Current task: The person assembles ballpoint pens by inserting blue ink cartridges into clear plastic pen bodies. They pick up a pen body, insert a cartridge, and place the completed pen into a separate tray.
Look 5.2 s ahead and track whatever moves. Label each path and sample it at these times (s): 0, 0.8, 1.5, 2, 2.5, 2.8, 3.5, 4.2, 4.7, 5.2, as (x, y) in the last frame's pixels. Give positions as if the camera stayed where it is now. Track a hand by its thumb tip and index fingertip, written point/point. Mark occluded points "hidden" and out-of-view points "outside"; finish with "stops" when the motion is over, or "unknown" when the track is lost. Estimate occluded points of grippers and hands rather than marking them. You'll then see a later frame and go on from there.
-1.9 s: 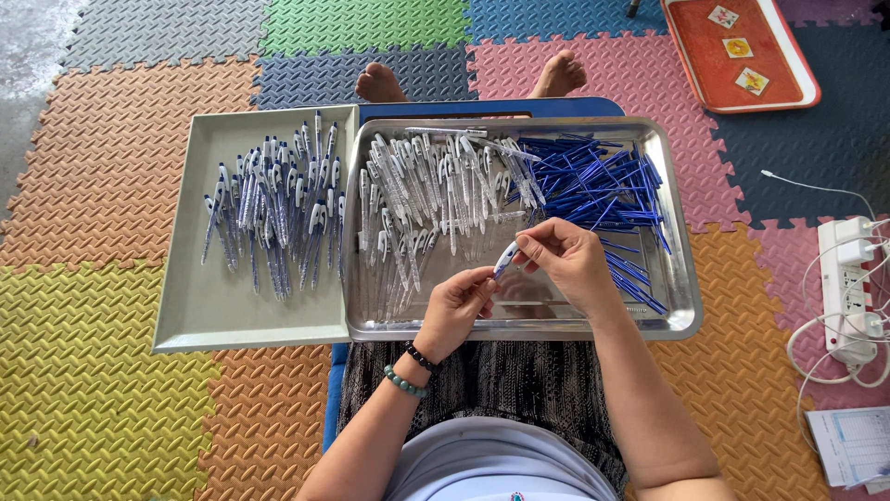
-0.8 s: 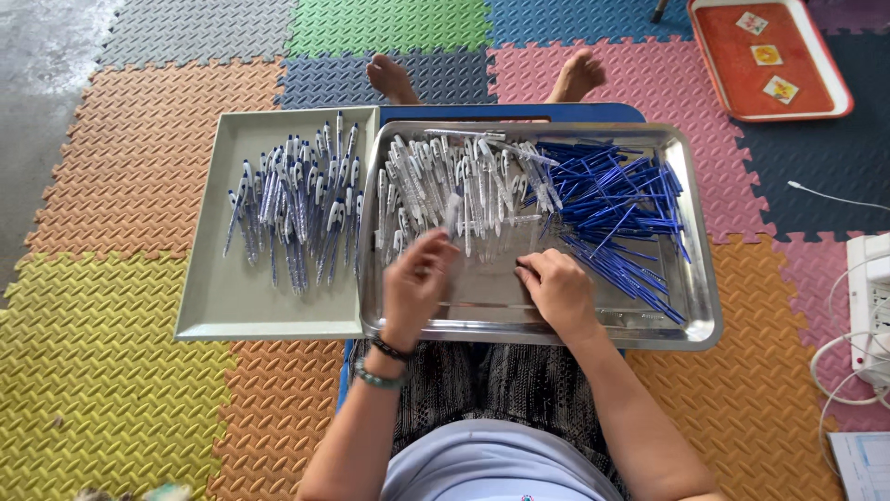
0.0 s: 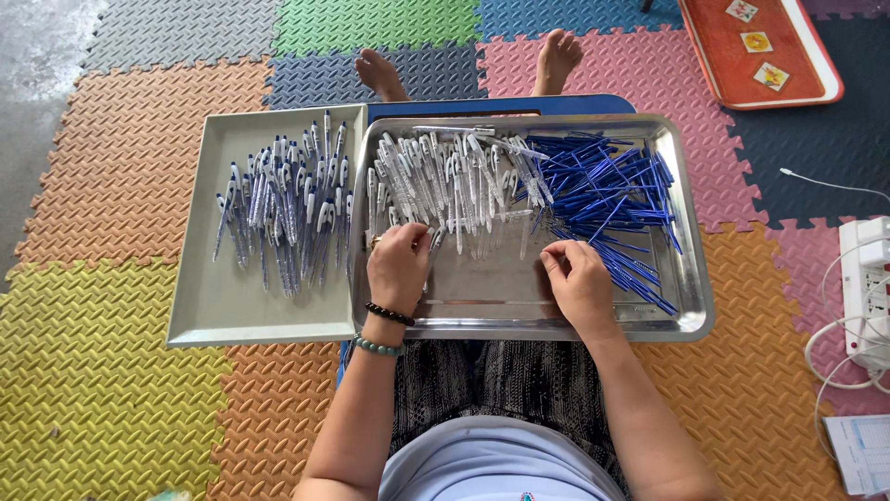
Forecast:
clear pen with white clip: (423, 259) (476, 265) (497, 279) (498, 279) (499, 275) (498, 274) (501, 277) (504, 278) (500, 273) (493, 269)
blue ink cartridge: hidden hidden hidden hidden hidden (625, 273) (604, 233) (536, 245) (505, 265) hidden
left hand: (427, 239)/(426, 233) (479, 289)/(475, 263) (499, 287)/(503, 270) (500, 288)/(505, 271) (499, 286)/(503, 270) (498, 284)/(502, 268) (500, 285)/(506, 272) (503, 290)/(510, 275) (499, 285)/(504, 269) (493, 280)/(493, 262)
right hand: (546, 254)/(548, 256) (546, 247)/(546, 247) (525, 238)/(528, 235) (521, 248)/(523, 245) (604, 260)/(605, 259) (595, 269)/(601, 269) (620, 217)/(610, 211) (540, 227)/(560, 192) (522, 229)/(521, 229) (618, 218)/(618, 216)

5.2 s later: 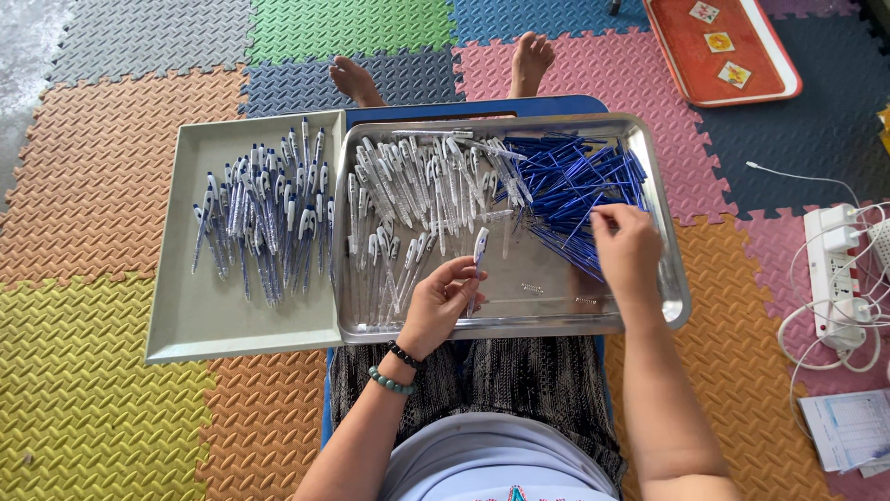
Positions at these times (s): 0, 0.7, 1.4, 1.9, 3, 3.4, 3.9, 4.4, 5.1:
blue pen plunger piece: hidden (610, 217) (486, 272) (494, 259) (504, 228) (502, 228) (499, 233) (494, 239) (495, 241)
right hand: (595, 214)/(595, 212) (597, 223)/(605, 212) (480, 274)/(479, 268) (495, 258)/(496, 246) (501, 228)/(508, 209) (502, 227)/(499, 208) (494, 234)/(499, 219) (495, 230)/(496, 233) (496, 232)/(496, 235)

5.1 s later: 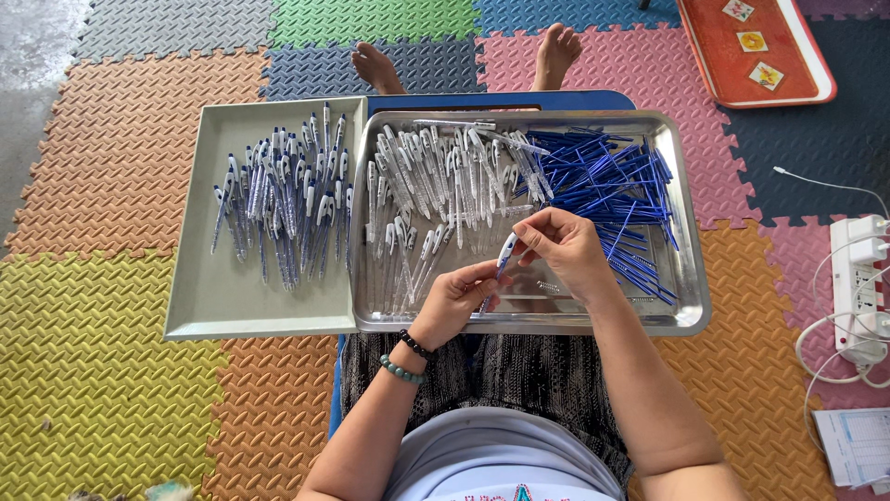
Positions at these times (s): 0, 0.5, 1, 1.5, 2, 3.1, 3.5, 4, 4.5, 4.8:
clear pen with white clip: (499, 270) (411, 245) (300, 218) stops
clear pen with white clip: hidden hidden (421, 261) (421, 261) (420, 262) (500, 275) (497, 266) (502, 268) stops
blue ink cartridge: hidden hidden hidden hidden hidden hidden (629, 216) (605, 191) (562, 208) (543, 219)
left hand: (496, 283)/(503, 261) (427, 237)/(425, 221) (303, 231)/(292, 217) (425, 252)/(420, 248) (437, 261)/(425, 254) (507, 278)/(515, 251) (499, 275)/(503, 251) (503, 280)/(508, 258) stops
right hand: (516, 226)/(516, 229) (550, 230)/(552, 229) (612, 239)/(619, 241) (540, 283)/(544, 277) (545, 278)/(549, 272) (514, 249)/(521, 241) (623, 214)/(635, 209) (596, 203)/(622, 164) (568, 206)/(591, 164) (546, 218)/(560, 182)

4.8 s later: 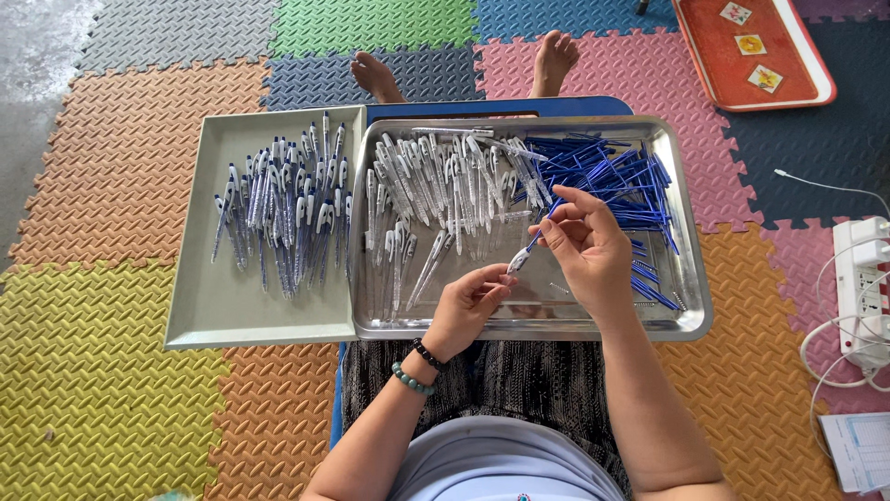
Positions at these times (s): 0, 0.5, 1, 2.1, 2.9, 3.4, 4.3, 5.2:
blue ink cartridge: (542, 227) (520, 245) (510, 261) hidden hidden hidden hidden hidden
blue pen plunger piece: hidden hidden hidden (633, 239) (535, 264) (557, 221) (537, 231) (539, 232)
left hand: (509, 289)/(512, 269) (504, 281)/(509, 260) (500, 280)/(504, 259) (498, 278)/(498, 253) (501, 281)/(501, 259) (506, 286)/(508, 265) (508, 290)/(513, 270) (509, 292)/(514, 269)
right hand: (546, 226)/(559, 189) (530, 230)/(534, 207) (527, 225)/(523, 218) (629, 243)/(631, 238) (535, 267)/(540, 256) (554, 217)/(572, 201) (536, 229)/(540, 210) (535, 229)/(541, 215)

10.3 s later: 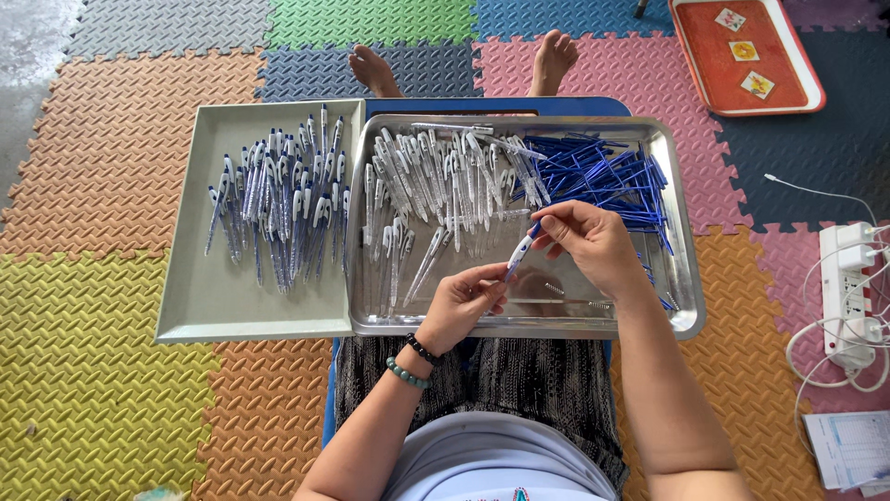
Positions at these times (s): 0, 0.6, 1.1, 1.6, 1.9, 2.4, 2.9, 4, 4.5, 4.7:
clear pen with white clip: (510, 269) (506, 271) (507, 267) (320, 217) (305, 221) stops
clear pen with white clip: (424, 263) (424, 263) (424, 263) (424, 263) (424, 263) (429, 261) (463, 252) (501, 280) (498, 269) (497, 264)
left hand: (506, 287)/(508, 266) (501, 285)/(505, 267) (503, 284)/(505, 263) (330, 232)/(324, 214) (383, 236)/(383, 219) (439, 279)/(423, 261) (473, 266)/(468, 253) (511, 286)/(509, 271) (505, 283)/(502, 259) (498, 281)/(497, 254)
right hand: (541, 219)/(536, 216) (531, 234)/(527, 233) (538, 232)/(533, 219) (565, 247)/(565, 239) (565, 248)/(565, 248) (557, 275)/(561, 273) (565, 266)/(563, 258) (511, 254)/(519, 249) (638, 248)/(641, 248) (609, 249)/(611, 244)

